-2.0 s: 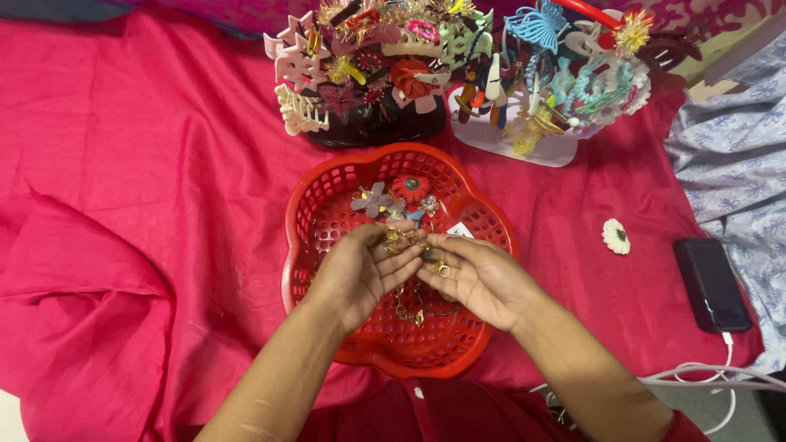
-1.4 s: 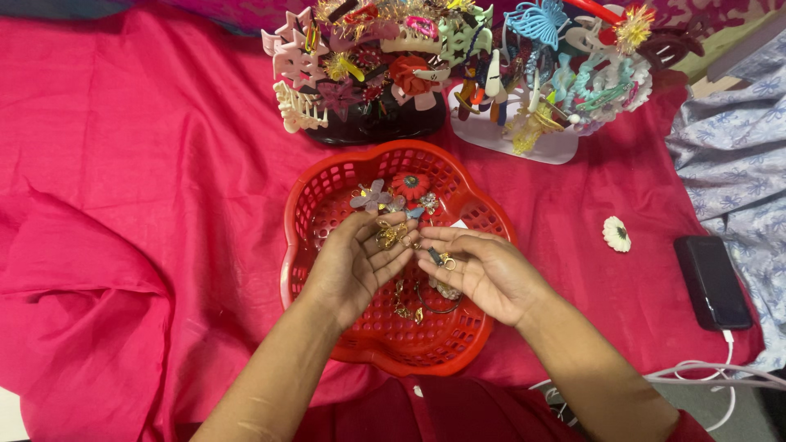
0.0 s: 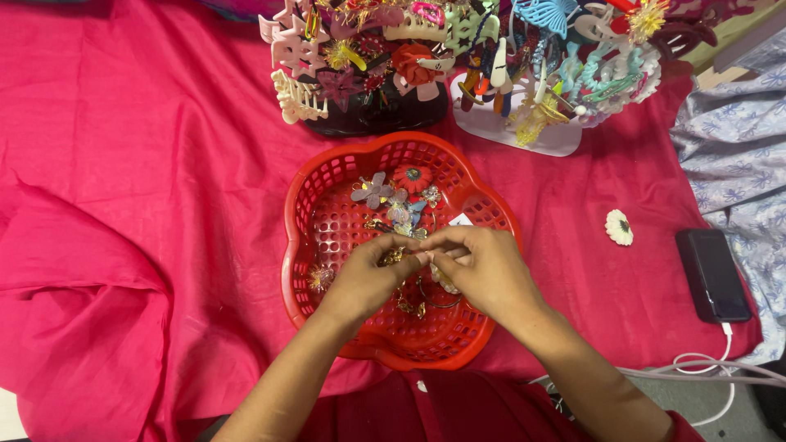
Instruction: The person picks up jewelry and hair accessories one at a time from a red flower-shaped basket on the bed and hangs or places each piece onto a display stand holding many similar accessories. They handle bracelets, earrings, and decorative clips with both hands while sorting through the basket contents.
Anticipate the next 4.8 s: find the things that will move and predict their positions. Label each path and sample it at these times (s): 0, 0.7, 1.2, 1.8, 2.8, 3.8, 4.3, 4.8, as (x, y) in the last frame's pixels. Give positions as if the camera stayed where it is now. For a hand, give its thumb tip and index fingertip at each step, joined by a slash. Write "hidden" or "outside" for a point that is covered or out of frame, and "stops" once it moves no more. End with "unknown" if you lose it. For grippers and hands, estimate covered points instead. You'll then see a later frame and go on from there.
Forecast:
tangled bunch of gold jewelry: (394, 255) (398, 261) (403, 263) (410, 268) (393, 254) (343, 227) (342, 226) (338, 218)
gold earring with charm: hidden hidden (424, 253) hidden (407, 235) hidden hidden hidden
left hand: (421, 259)/(421, 253) (424, 262)/(416, 262) (418, 267)/(412, 264) (425, 274)/(424, 263) (411, 258)/(404, 259) (351, 229)/(354, 218) (348, 230)/(352, 220) (355, 217)/(359, 208)
right hand: (433, 257)/(425, 251) (429, 254)/(426, 250) (431, 249)/(424, 242) (430, 251)/(424, 245) (415, 228)/(412, 230) unknown

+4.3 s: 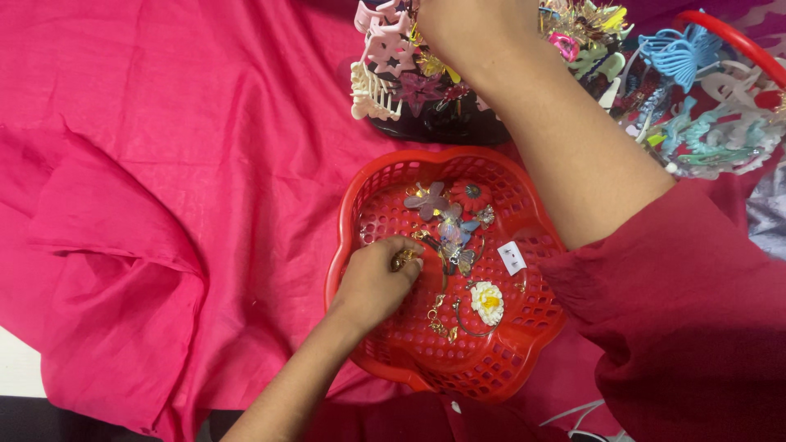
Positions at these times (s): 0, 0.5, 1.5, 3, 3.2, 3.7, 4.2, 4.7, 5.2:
tangled bunch of gold jewelry: (407, 257) (409, 253) (401, 299) (337, 269) (333, 270) (333, 268) (337, 268) (341, 267) (360, 275)
small gold hoop earring: hidden hidden (393, 251) (359, 229) (356, 228) (359, 228) (359, 231) (363, 247) (415, 282)
left hand: (414, 265)/(416, 251) (429, 257)/(431, 245) (301, 248)/(415, 253) (362, 273)/(354, 231) (358, 273)/(351, 230) (358, 273)/(348, 229) (366, 275)/(355, 230) (369, 272)/(358, 228) (386, 280)/(379, 236)

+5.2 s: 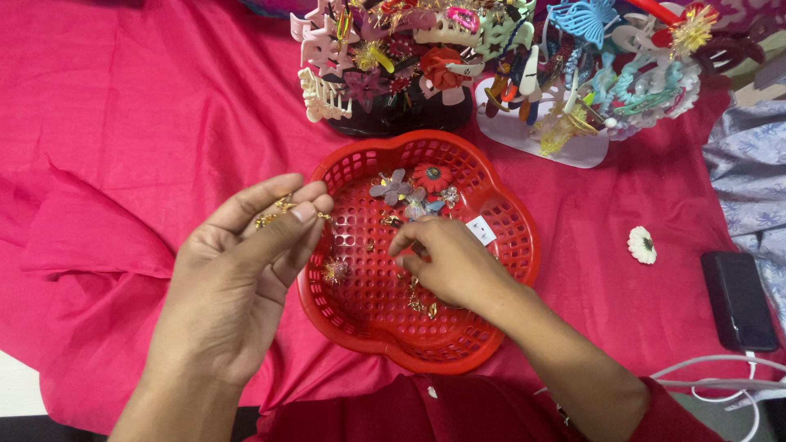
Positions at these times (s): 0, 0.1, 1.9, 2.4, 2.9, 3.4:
tangled bunch of gold jewelry: (275, 211) (292, 216) (269, 173) (266, 161) (274, 157) (315, 244)
left hand: (296, 211)/(293, 180) (313, 216)/(311, 185) (282, 168)/(284, 156) (275, 156)/(279, 145) (278, 153)/(287, 143) (322, 202)/(326, 185)
right hand: (397, 259)/(390, 249) (385, 244)/(367, 232) unknown

